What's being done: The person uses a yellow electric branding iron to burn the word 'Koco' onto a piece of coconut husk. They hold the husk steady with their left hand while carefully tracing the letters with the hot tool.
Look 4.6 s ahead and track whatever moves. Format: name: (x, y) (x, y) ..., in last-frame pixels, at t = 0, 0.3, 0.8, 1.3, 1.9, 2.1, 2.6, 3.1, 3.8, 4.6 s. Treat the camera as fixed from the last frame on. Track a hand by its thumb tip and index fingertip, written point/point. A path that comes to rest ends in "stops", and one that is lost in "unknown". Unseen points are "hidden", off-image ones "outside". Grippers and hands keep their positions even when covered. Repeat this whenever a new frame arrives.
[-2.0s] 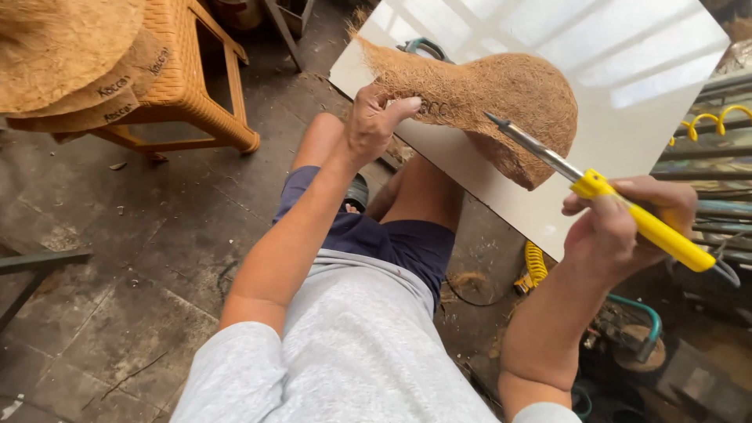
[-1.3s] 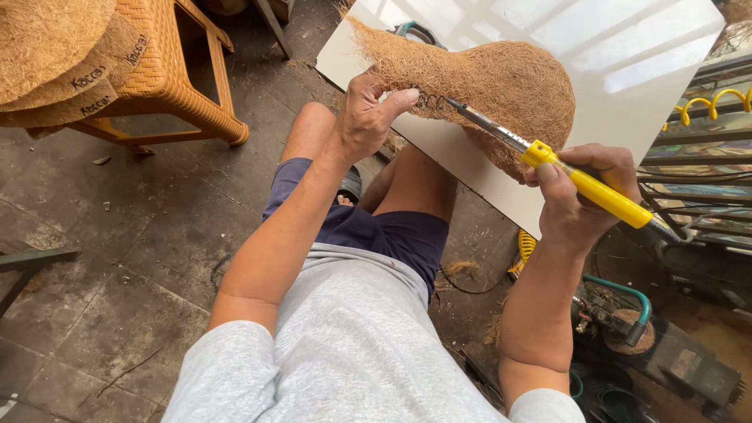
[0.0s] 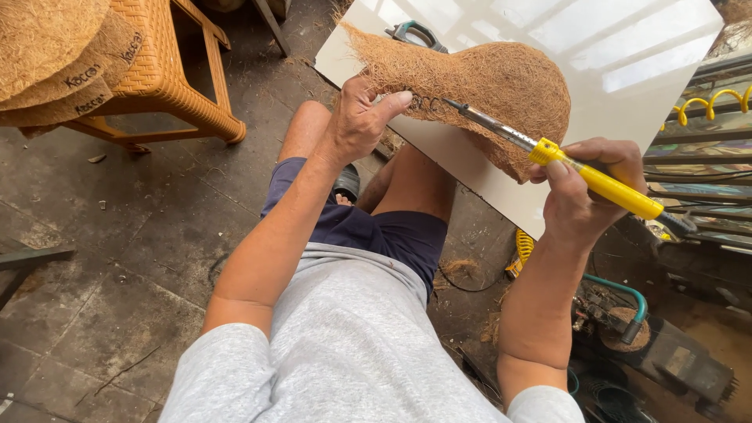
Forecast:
brown coconut fiber husk piece: (484, 88) (483, 90) (482, 90) (477, 83) (468, 77) (466, 77) (464, 77) (511, 89) (580, 153) (590, 170)
yellow electric branding iron: (556, 160) (549, 158) (544, 157) (552, 163) (596, 121) (599, 100) (558, 89) (660, 126) (733, 215) (673, 202)
left hand: (410, 95)/(361, 108) (410, 97)/(360, 105) (410, 99)/(358, 112) (400, 93)/(355, 106) (393, 69)/(356, 90) (370, 71)/(382, 61) (389, 60)/(368, 82) (443, 69)/(424, 96) (519, 116)/(485, 126) (533, 138)/(537, 136)
right hand: (555, 160)/(575, 157) (546, 160)/(567, 155) (542, 159)/(562, 155) (544, 161)/(568, 163) (588, 123)/(619, 117) (593, 121)/(625, 92) (551, 87)/(572, 79) (675, 128)/(684, 123) (749, 221)/outside (681, 202)/(700, 200)

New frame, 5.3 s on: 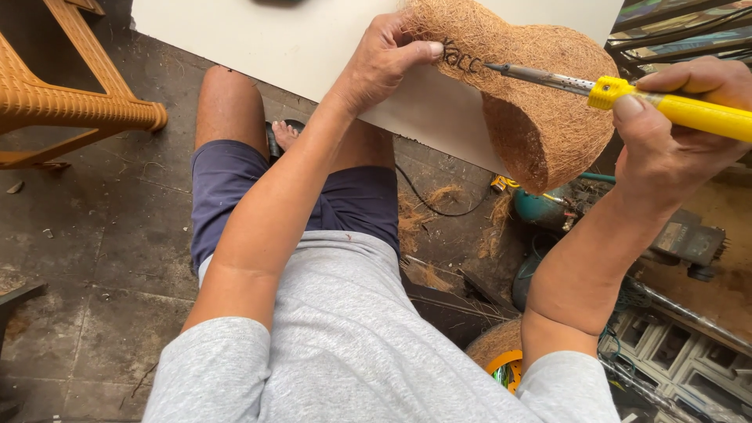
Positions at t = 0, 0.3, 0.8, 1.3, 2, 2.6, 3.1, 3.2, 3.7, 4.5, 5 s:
yellow electric branding iron: (620, 96) (619, 94) (616, 92) (613, 92) (612, 92) (614, 91) (613, 90) (613, 91) (612, 96) (611, 114) (608, 127)
left hand: (441, 47)/(453, 33) (441, 47)/(455, 31) (440, 48)/(452, 34) (439, 49)/(453, 33) (440, 48)/(451, 39) (439, 48)/(448, 40) (438, 46)/(439, 49) (438, 46)/(445, 46) (438, 48)/(446, 47) (441, 47)/(437, 58) (445, 49)/(442, 58)
right hand: (625, 98)/(656, 84) (622, 99)/(660, 83) (619, 93)/(656, 79) (617, 90)/(654, 80) (615, 88)/(652, 78) (619, 84)/(655, 76) (619, 84)/(658, 75) (619, 85)/(655, 77) (617, 90)/(654, 84) (604, 108)/(633, 105) (599, 115)/(624, 118)

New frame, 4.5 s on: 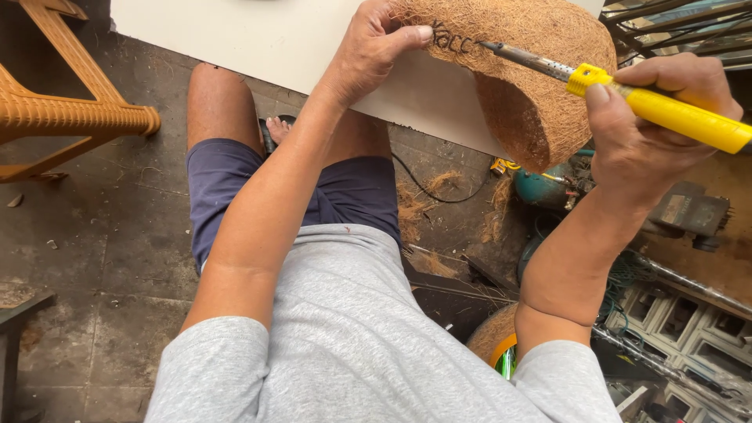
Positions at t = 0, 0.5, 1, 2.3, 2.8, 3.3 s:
yellow electric branding iron: (606, 88) (604, 101) (595, 118) (570, 133) (564, 141) (653, 111)
right hand: (599, 82)/(628, 77) (594, 90)/(620, 91) (581, 100)/(610, 107) (565, 122)/(590, 130) (556, 127)/(582, 140) (678, 131)/(670, 125)

